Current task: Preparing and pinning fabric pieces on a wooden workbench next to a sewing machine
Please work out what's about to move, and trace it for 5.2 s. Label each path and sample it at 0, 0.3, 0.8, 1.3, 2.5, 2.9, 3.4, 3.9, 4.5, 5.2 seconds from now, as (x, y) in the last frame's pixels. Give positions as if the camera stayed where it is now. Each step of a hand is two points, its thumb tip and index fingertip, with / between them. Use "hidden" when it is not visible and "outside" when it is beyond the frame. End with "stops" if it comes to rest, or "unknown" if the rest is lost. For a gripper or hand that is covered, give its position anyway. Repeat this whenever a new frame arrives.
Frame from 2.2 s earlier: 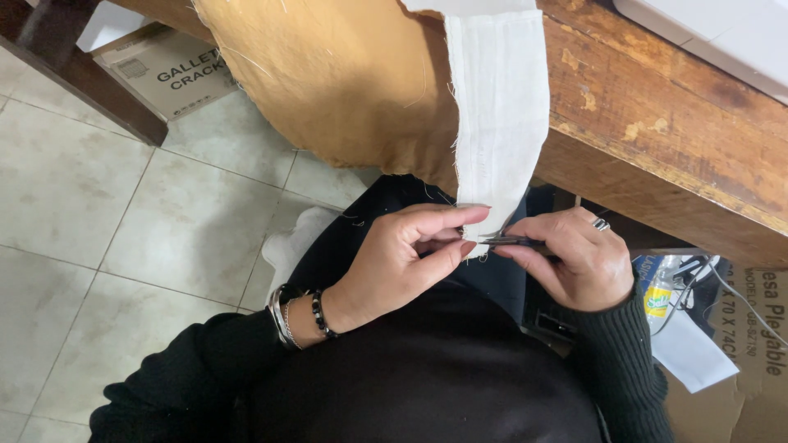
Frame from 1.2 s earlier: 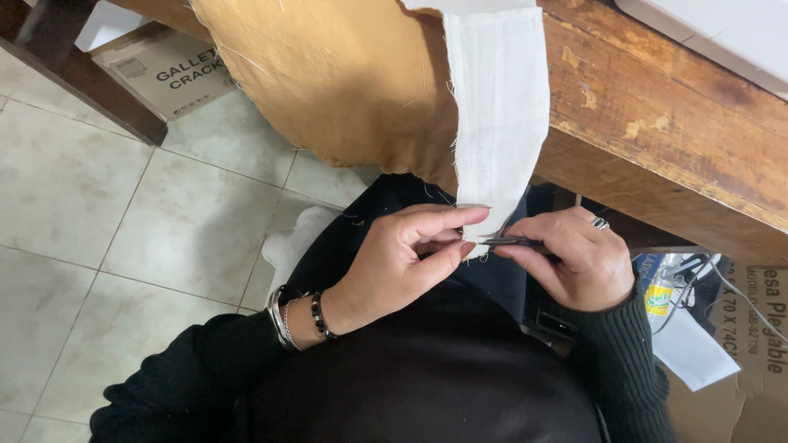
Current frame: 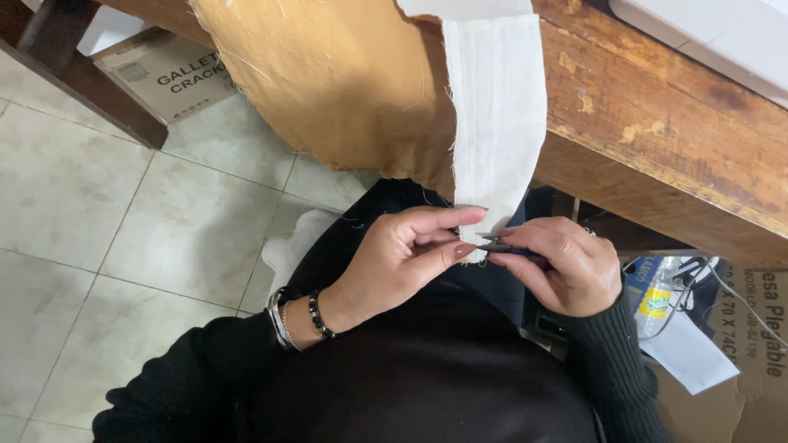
small dark thread snips: (508, 247) (496, 245) (487, 245) (560, 247) (502, 297) (504, 301) (521, 264) (512, 246) stops
right hand: (495, 256)/(504, 234) (494, 251)/(498, 237) (495, 249)/(489, 242) (532, 253)/(564, 213) (492, 261)/(486, 258) (492, 268)/(482, 260) (512, 273)/(511, 253) (506, 252)/(513, 237) stops

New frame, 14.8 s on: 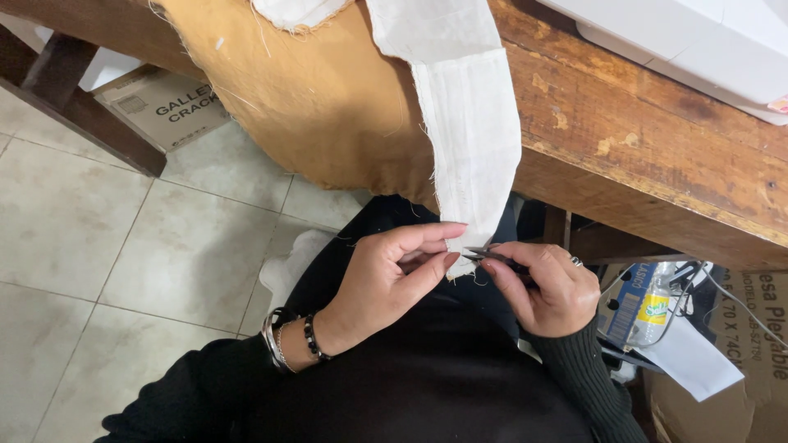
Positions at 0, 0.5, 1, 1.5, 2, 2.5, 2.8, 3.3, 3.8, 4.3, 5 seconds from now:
left hand: (457, 259)/(461, 224) (455, 259)/(461, 223) (452, 256)/(462, 226) (462, 273)/(467, 224) (452, 270)/(461, 221) (446, 255)/(423, 218) (450, 253)/(451, 235) (447, 253)/(446, 230) stops

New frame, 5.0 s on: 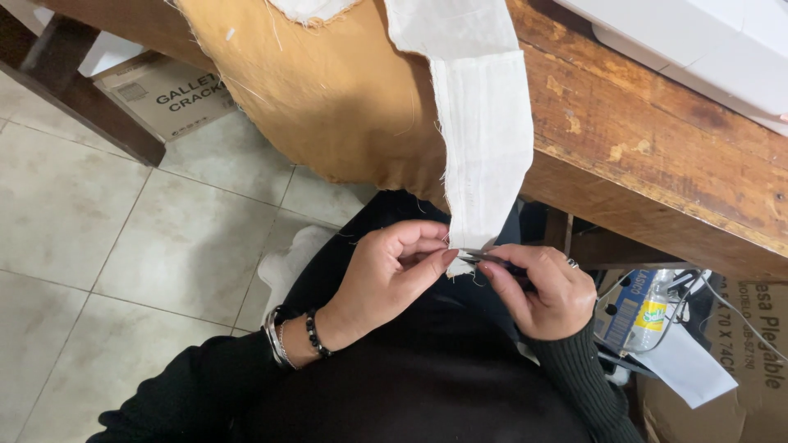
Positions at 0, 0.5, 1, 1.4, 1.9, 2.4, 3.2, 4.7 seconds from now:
right hand: (484, 264)/(491, 253) (496, 262)/(504, 251) (487, 259)/(497, 248) (487, 260)/(496, 250) (490, 261)/(499, 251) (488, 262)/(495, 251) (497, 258)/(506, 246) (486, 259)/(494, 249)

